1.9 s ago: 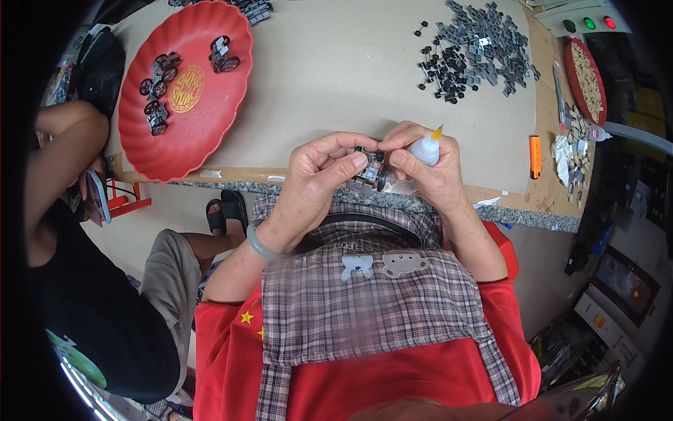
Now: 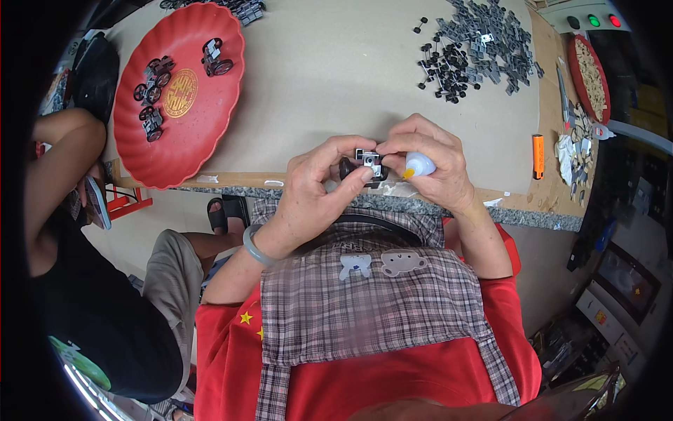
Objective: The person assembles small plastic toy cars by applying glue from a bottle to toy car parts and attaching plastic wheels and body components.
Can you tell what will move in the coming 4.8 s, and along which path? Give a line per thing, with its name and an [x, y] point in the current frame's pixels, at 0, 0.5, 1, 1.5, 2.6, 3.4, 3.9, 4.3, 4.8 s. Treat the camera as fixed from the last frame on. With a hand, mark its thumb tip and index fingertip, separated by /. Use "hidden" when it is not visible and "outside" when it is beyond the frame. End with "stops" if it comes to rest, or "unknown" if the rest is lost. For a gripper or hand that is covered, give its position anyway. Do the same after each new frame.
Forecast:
white glue bottle with yellow nozzle: [419, 164] [400, 171] [390, 177] [404, 165] [406, 174] [391, 195] [384, 197] [387, 195] [400, 180]
grey toy car chassis with black wheels: [365, 167] [360, 167] [359, 171] [361, 172] [359, 172] [355, 173] [353, 172] [354, 174] [350, 183]
thin axle with two small black wheels: hidden hidden hidden hidden [360, 160] [341, 160] [338, 157] [339, 157] [350, 174]
left hand: [362, 169]/[368, 141] [362, 169]/[365, 130] [367, 179]/[372, 133] [365, 171]/[372, 143] [364, 169]/[363, 155] [345, 167]/[351, 149] [339, 160]/[345, 148] [341, 162]/[348, 147] [363, 184]/[362, 166]
right hand: [389, 161]/[382, 148] [384, 168]/[381, 154] [375, 178]/[387, 159] [373, 166]/[386, 150] [378, 173]/[381, 158] [355, 195]/[364, 152] [354, 192]/[359, 149] [359, 192]/[362, 153] [370, 180]/[375, 170]

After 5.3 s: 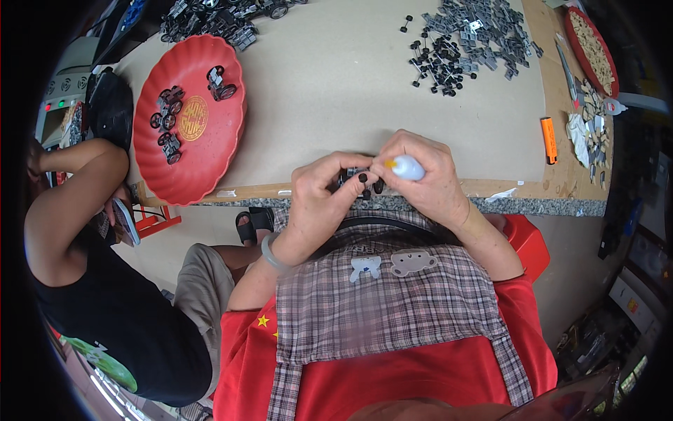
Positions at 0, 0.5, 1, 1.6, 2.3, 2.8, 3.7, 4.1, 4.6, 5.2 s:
white glue bottle with yellow nozzle: [406, 167] [428, 116] [399, 125] [376, 140] [342, 101] [362, 166] [331, 142] [209, 117] [189, 118] [194, 106]
grey toy car chassis with black wheels: [361, 182] [338, 120] [320, 127] [311, 152] [306, 163] [320, 169] [295, 167] [190, 161] [178, 165] [102, 170]
thin axle with two small black wheels: [355, 164] [354, 148] [353, 134] [340, 126] hidden hidden hidden [186, 151] [175, 158] hidden
left hand: [368, 177]/[365, 163] [352, 115]/[345, 97] [330, 120]/[326, 105] [307, 146]/[311, 128] [302, 167]/[303, 141] [322, 178]/[318, 146] [284, 163]/[286, 143] [180, 162]/[182, 144] [170, 170]/[167, 154] [91, 180]/[93, 164]
right hand: [376, 171]/[384, 164] [395, 114]/[394, 107] [377, 126]/[378, 108] [368, 138]/[352, 125] [336, 109]/[327, 102] [337, 163]/[327, 150] [306, 157]/[293, 146] [194, 160]/[184, 135] [179, 151]/[176, 142] [178, 136]/[171, 124]

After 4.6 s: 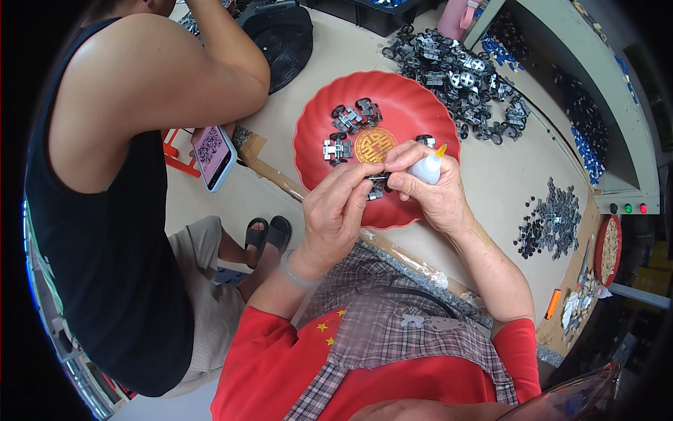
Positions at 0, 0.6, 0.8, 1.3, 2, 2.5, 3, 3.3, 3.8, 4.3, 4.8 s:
white glue bottle with yellow nozzle: [426, 168] [446, 171] [445, 184] [438, 218] [430, 227] [433, 222] [437, 216] [433, 221] [447, 219] [482, 250] [487, 271]
grey toy car chassis with black wheels: [377, 185] [256, 87] [293, 117] [381, 221] [383, 237] [386, 240] [394, 239] [394, 242] [316, 172] hidden hidden
left hand: [367, 182]/[376, 167] [238, 80]/[250, 69] [269, 110]/[284, 97] [367, 209]/[379, 197] [373, 222]/[381, 208] [374, 222]/[384, 213] [403, 280]/[409, 269] [396, 256]/[411, 247] [292, 171]/[303, 141] [128, 94]/[147, 44] [446, 270]/[461, 263]
right hand: [389, 177]/[389, 166] [410, 172]/[403, 153] [410, 185]/[406, 166] [404, 214]/[402, 199] [396, 227]/[402, 222] [397, 232]/[396, 226] [403, 227]/[405, 220] [398, 231]/[403, 223] [406, 231]/[401, 196] [458, 251]/[453, 237] [466, 263]/[472, 255]

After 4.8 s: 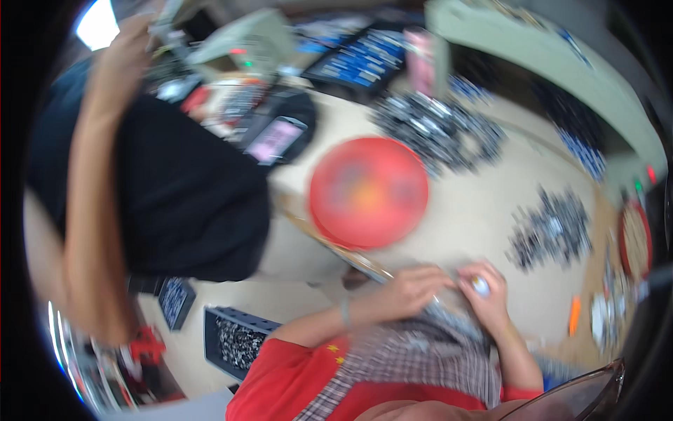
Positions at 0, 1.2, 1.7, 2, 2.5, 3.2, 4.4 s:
white glue bottle with yellow nozzle: [481, 286] [502, 298] [510, 288] [491, 288] [489, 282] [548, 236] [481, 295]
grey toy car chassis with black wheels: hidden hidden [477, 256] [463, 268] [460, 285] [451, 280] [454, 286]
left hand: [434, 285]/[446, 277] [471, 172]/[476, 160] [465, 246]/[473, 241] [449, 251]/[463, 259] [453, 271]/[463, 271] [442, 267]/[462, 269] [451, 271]/[469, 274]
right hand: [459, 282]/[463, 273] [494, 286]/[497, 280] [493, 276]/[502, 258] [476, 278]/[479, 263] [467, 282]/[466, 274] [534, 230]/[536, 224] [465, 287]/[466, 271]

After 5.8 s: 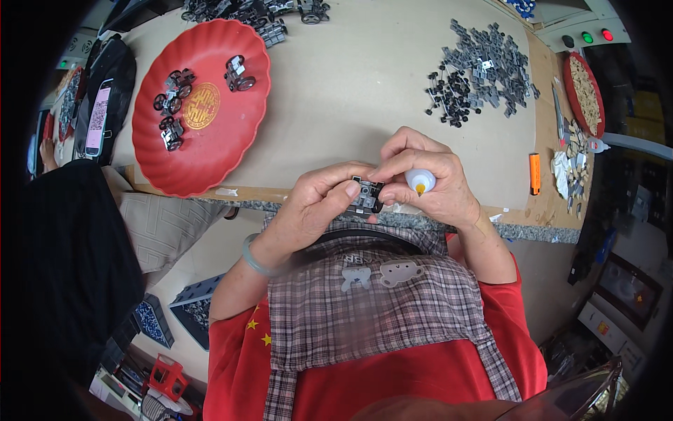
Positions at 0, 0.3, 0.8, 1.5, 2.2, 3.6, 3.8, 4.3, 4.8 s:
white glue bottle with yellow nozzle: [421, 180] [420, 182] [417, 188] [418, 180] [418, 171] [383, 126] [403, 146] [399, 161] [407, 157]
grey toy car chassis with black wheels: [364, 196] [367, 201] [364, 201] [367, 189] [368, 187] [341, 158] [358, 166] [352, 172] [359, 175]
left hand: [358, 181]/[385, 178] [361, 184]/[384, 185] [359, 173]/[383, 188] [357, 179]/[372, 172] [367, 185]/[381, 163] [335, 156]/[343, 139] [344, 164]/[355, 148] [344, 166]/[347, 137] [337, 165]/[361, 156]
right hand: [380, 194]/[371, 174] [381, 193]/[376, 181] [378, 189]/[370, 181] [378, 186]/[374, 174] [380, 182]/[381, 171] [354, 150]/[359, 143] [371, 160]/[373, 156] [366, 165]/[366, 152] [372, 162]/[371, 154]

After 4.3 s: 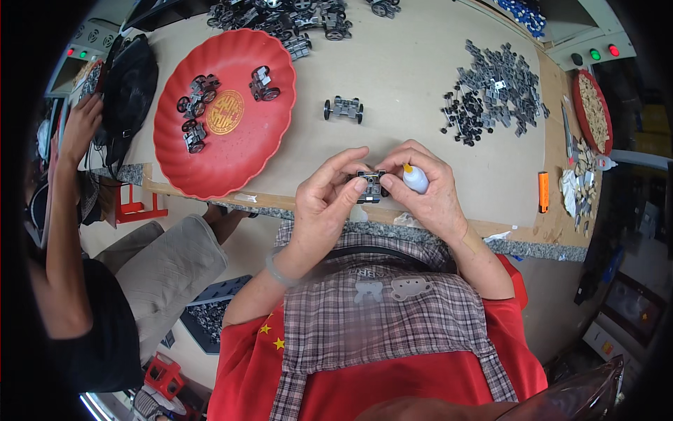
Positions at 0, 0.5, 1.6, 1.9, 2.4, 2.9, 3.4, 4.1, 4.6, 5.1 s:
white glue bottle with yellow nozzle: [414, 178] [423, 174] [438, 176] [447, 170] [438, 185] [434, 187] [434, 189] [435, 189] [435, 190] [465, 166]
left hand: [362, 181]/[366, 153] [356, 179]/[379, 172] [343, 173]/[382, 166] [345, 177]/[384, 169] [350, 178]/[387, 174] [352, 179]/[388, 173] [354, 178]/[388, 174] [355, 179]/[389, 175] [357, 179]/[390, 176] [367, 172]/[390, 162]
right hand: [383, 181]/[383, 168] [389, 178]/[388, 170] [427, 182]/[422, 162] [430, 178]/[439, 140] [428, 190]/[443, 142] [418, 197]/[440, 145] [416, 198]/[438, 148] [417, 198]/[442, 149] [418, 197]/[440, 151] [471, 159]/[467, 134]

